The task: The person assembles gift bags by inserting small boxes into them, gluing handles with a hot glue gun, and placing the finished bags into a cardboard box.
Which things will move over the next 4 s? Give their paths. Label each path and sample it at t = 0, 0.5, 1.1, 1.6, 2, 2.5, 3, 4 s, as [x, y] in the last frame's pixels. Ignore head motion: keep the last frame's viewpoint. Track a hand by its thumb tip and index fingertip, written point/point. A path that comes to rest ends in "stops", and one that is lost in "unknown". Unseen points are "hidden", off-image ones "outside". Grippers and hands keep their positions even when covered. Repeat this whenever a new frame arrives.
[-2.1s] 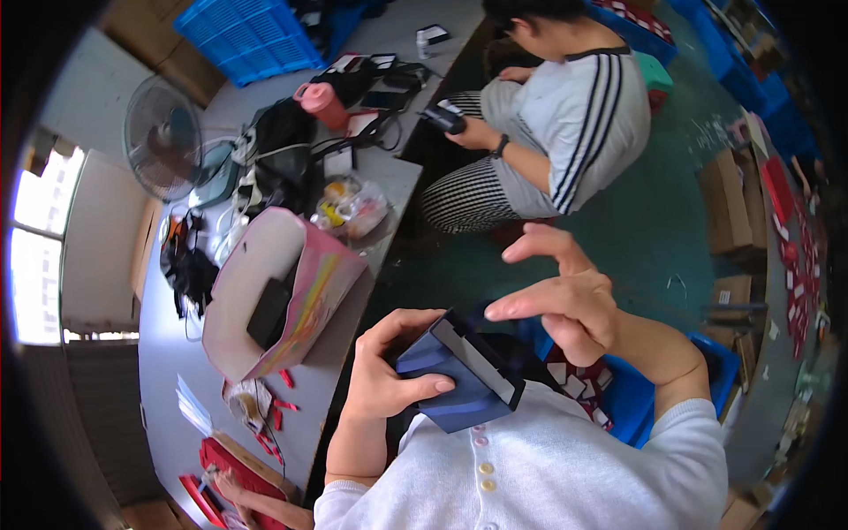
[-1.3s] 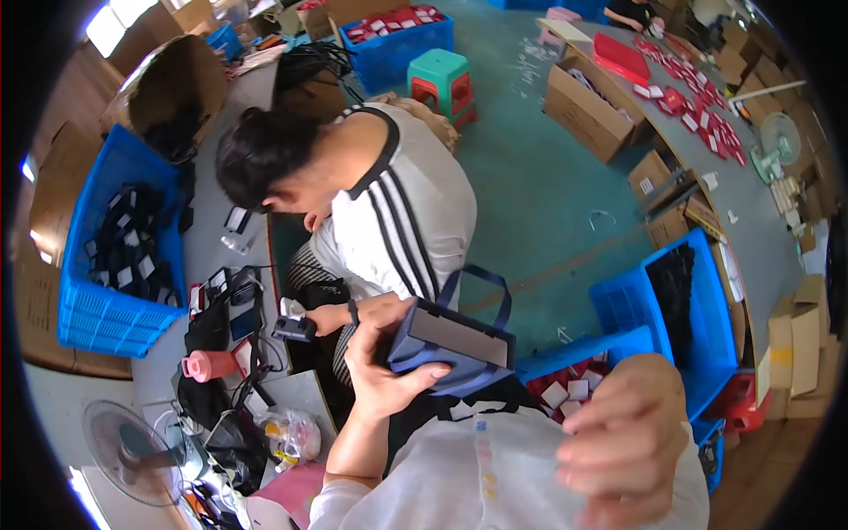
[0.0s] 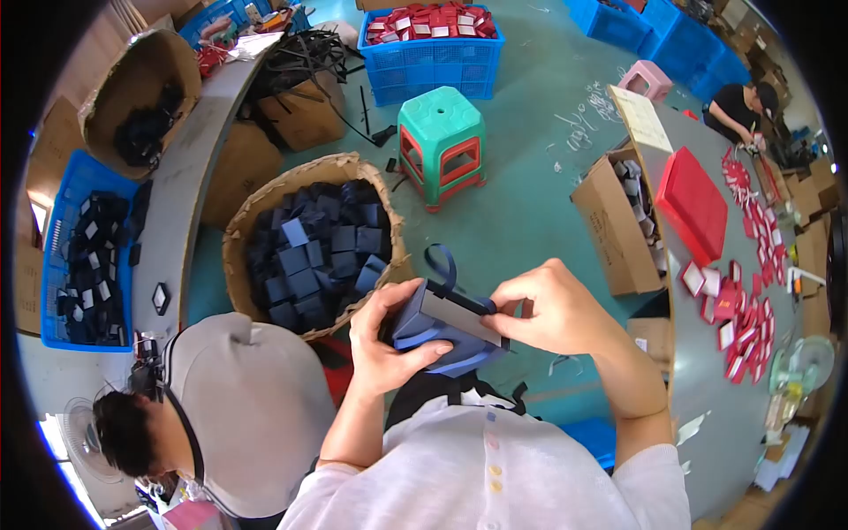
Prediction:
navy gift bag with ribbon handles: [448, 330] [501, 95] [425, 44] [309, 47] [276, 49] [253, 40] [240, 40] [177, 93]
left hand: [449, 344]/[416, 282] [506, 96]/[472, 77] [426, 38]/[398, 45] [305, 42]/[290, 56] [278, 47]/[257, 59] [257, 40]/[240, 53] [243, 38]/[226, 52] [178, 92]/[166, 107]
right hand: [499, 324]/[500, 312] [509, 56]/[504, 46] [402, 6]/[406, 19] [317, 21]/[325, 26] [274, 42]/[277, 43] [243, 40]/[246, 42] [237, 30]/[233, 34] [181, 81]/[181, 85]

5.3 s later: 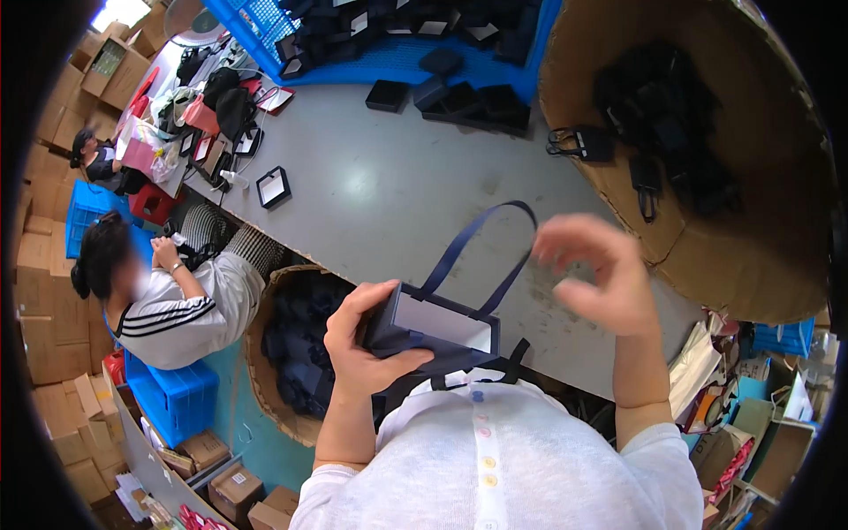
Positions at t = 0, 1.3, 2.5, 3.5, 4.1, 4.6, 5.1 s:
navy gift bag with ribbon handles: [432, 331] [409, 266] [380, 213] [509, 158] [489, 191] [478, 223] hidden
small black tray box: [429, 93] [429, 93] [429, 93] [429, 82] [441, 162] [448, 217] hidden
left hand: [440, 351]/[399, 285] [410, 273]/[402, 227] [377, 210]/[361, 196] [435, 103]/[429, 63] [450, 195]/[424, 128] [466, 253]/[452, 189] [323, 313]/[318, 270]
right hand: [558, 297]/[545, 259] [428, 193]/[427, 199] [423, 200]/[444, 169] [497, 183]/[532, 137] [489, 224]/[495, 164] [485, 261]/[486, 195] [623, 177]/[644, 159]

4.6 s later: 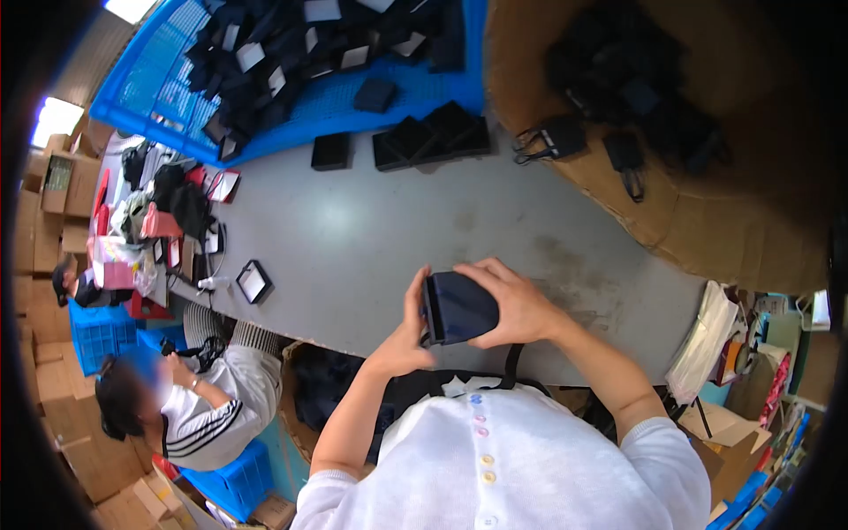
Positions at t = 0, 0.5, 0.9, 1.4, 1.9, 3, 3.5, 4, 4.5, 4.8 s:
navy gift bag with ribbon handles: [623, 150] [623, 147] [564, 186] [495, 234] [505, 238] [542, 252] [548, 260] [529, 268] [500, 291] [446, 303]
small black tray box: [408, 138] [408, 138] [408, 138] [408, 138] [408, 138] [426, 246] [455, 251] [472, 262] [459, 299] hidden
navy gift bag with ribbon handles: [563, 136] [563, 136] [530, 156] [484, 200] stops
left hand: [457, 350]/[425, 272] [344, 404]/[325, 369] [476, 291]/[485, 299] [522, 254]/[463, 198] [516, 265]/[462, 189] [442, 274]/[403, 221] [464, 280]/[444, 231] [477, 296]/[466, 232] [460, 322]/[460, 268] [449, 305]/[439, 272]
right hand: [478, 343]/[462, 273] [601, 167]/[619, 140] [571, 186]/[582, 154] [551, 235]/[557, 195] [519, 186]/[505, 193] [565, 216]/[554, 225] [570, 228]/[560, 235] [543, 232]/[536, 239] [511, 260]/[506, 258] [456, 295]/[450, 280]

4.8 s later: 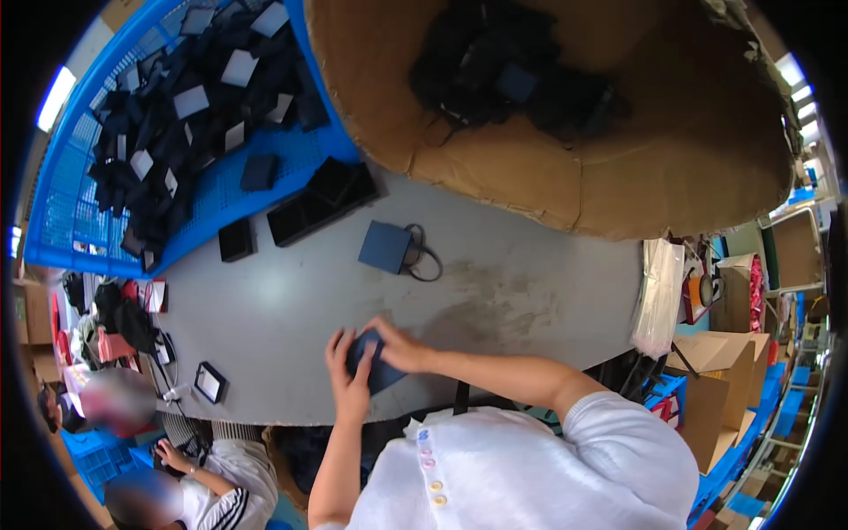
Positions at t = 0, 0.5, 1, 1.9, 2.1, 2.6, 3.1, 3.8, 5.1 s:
navy gift bag with ribbon handles: [374, 362] [325, 448] hidden hidden hidden hidden hidden hidden hidden
navy gift bag with ribbon handles: [386, 246] [383, 253] [400, 298] [352, 347] [363, 303] [415, 230] [399, 246] [403, 285] [421, 401]
small black tray box: [236, 240] [236, 240] [236, 240] [236, 240] [236, 240] [244, 244] [306, 348] [304, 364] [387, 478]
left hand: [373, 366]/[354, 339] [359, 478]/[352, 476] [312, 472]/[305, 464] [368, 368]/[307, 350] [363, 358]/[295, 338] [272, 251]/[255, 231] [328, 355]/[317, 344] [326, 362]/[285, 348] [407, 484]/[359, 465]
right hand: [379, 352]/[370, 339] [378, 270]/[381, 218] [392, 322]/[387, 286] [311, 320]/[306, 322] [339, 265]/[335, 280] [387, 226]/[390, 234] [363, 251]/[374, 247] [364, 285]/[364, 286] [379, 433]/[381, 421]

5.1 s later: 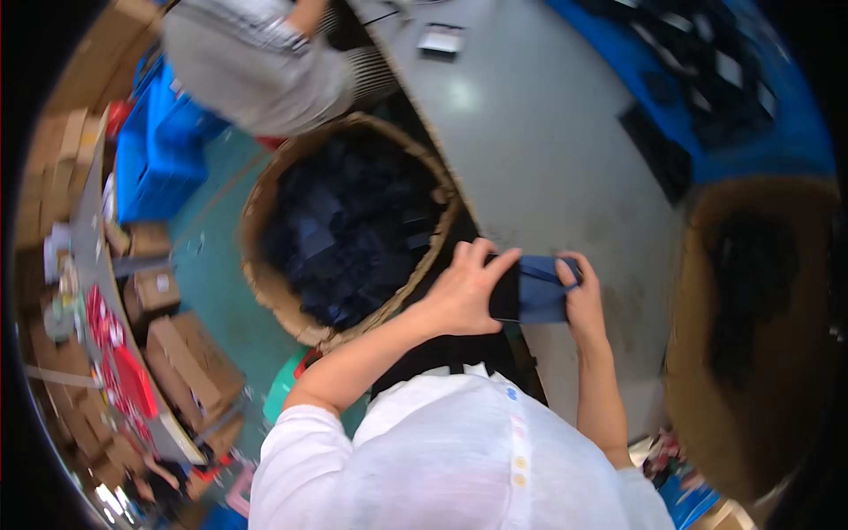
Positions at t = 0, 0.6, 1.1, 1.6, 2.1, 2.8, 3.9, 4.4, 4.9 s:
navy gift bag with ribbon handles: [546, 289] [426, 233] [408, 216] [408, 216] [408, 216] [408, 216] [408, 216] hidden hidden
navy gift bag with ribbon handles: hidden [274, 205] [297, 211] [271, 205] [265, 203] [284, 221] hidden hidden hidden
left hand: [500, 314]/[516, 246] [315, 248]/[312, 241] [306, 214]/[293, 213] [279, 218]/[278, 218] [286, 223]/[277, 223] [296, 245]/[311, 239] [403, 177]/[394, 160] [388, 201]/[382, 200] unknown
right hand: [562, 261]/[561, 258] [395, 214]/[404, 210] [409, 244]/[412, 244] [335, 220]/[339, 200] [302, 207]/[305, 194] [312, 202]/[310, 208] [428, 310]/[428, 308] [507, 323]/[507, 316] unknown

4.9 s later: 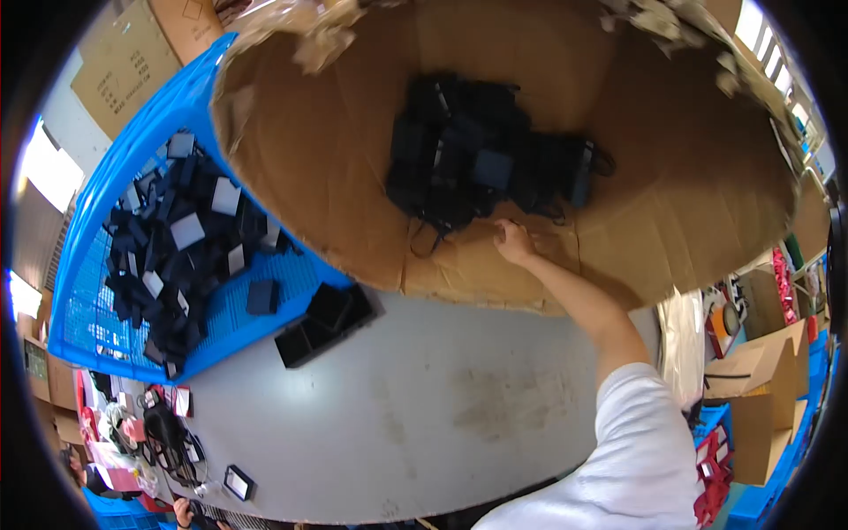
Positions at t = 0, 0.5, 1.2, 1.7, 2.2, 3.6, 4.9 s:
navy gift bag with ribbon handles: [492, 170] [498, 229] [503, 347] [528, 517] [597, 503] [445, 386] [421, 382]

